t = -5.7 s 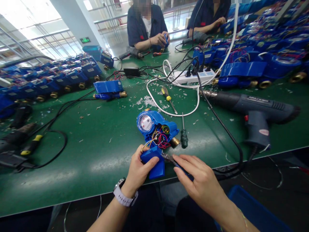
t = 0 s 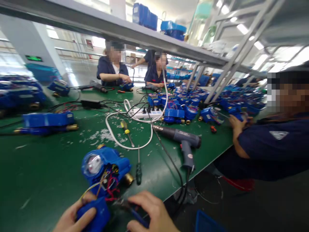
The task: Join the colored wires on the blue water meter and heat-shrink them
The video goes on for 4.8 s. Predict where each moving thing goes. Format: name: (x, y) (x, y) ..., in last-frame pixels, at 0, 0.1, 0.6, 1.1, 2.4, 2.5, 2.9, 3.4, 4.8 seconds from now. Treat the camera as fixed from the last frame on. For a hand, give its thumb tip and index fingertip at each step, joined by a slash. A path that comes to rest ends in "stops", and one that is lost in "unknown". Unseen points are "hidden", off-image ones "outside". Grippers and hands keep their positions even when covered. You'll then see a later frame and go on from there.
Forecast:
blue plastic meter cover box: (94, 215) (87, 228) (83, 227) (83, 227) (92, 217) (94, 211) (87, 219) (87, 224) (87, 227)
blue-handled cutting pliers: (131, 210) (134, 208) (119, 211) (115, 212) (111, 215) (114, 212) (116, 214) (111, 215) (115, 218)
left hand: (97, 206)/(95, 205) (93, 207)/(92, 207) (90, 208)/(92, 204) (95, 207)/(92, 205) (94, 207)/(95, 207) (93, 205)/(97, 205) (92, 207)/(96, 203) (94, 207)/(93, 205) (92, 214)/(93, 206)
right hand: (124, 224)/(126, 203) (131, 217)/(127, 200) (122, 210)/(112, 202) (120, 209)/(112, 201) (116, 215)/(115, 200) (115, 215)/(114, 199) (119, 213)/(111, 200) (114, 214)/(107, 202) (115, 222)/(113, 204)

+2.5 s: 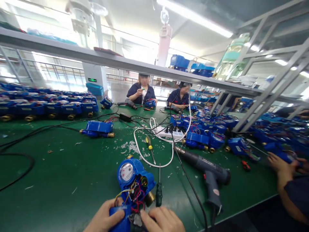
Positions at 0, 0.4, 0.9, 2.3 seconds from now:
blue plastic meter cover box: (120, 219) (116, 224) (116, 228) (117, 230)
blue-handled cutting pliers: (142, 225) (143, 228) (140, 227) outside
left hand: (122, 212)/(120, 214) (123, 212)/(121, 211) (125, 213)/(119, 212) (124, 218)/(120, 212)
right hand: (145, 227)/(140, 212) (146, 228)/(139, 211) (143, 227)/(137, 212) outside/(140, 217)

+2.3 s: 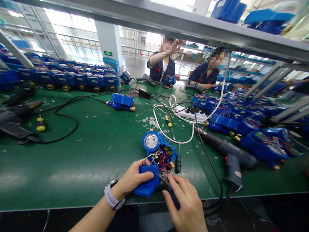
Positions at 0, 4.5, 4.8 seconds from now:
blue plastic meter cover box: (148, 180) hidden (146, 171)
blue-handled cutting pliers: (168, 187) (179, 177) (182, 176)
right hand: (168, 190)/(167, 176) (177, 181)/(175, 170) (182, 179)/(179, 171)

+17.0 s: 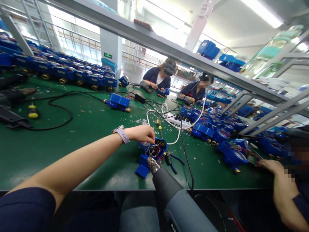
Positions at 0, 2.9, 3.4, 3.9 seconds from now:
gray heat gun: hidden (249, 201) (222, 169) (219, 154)

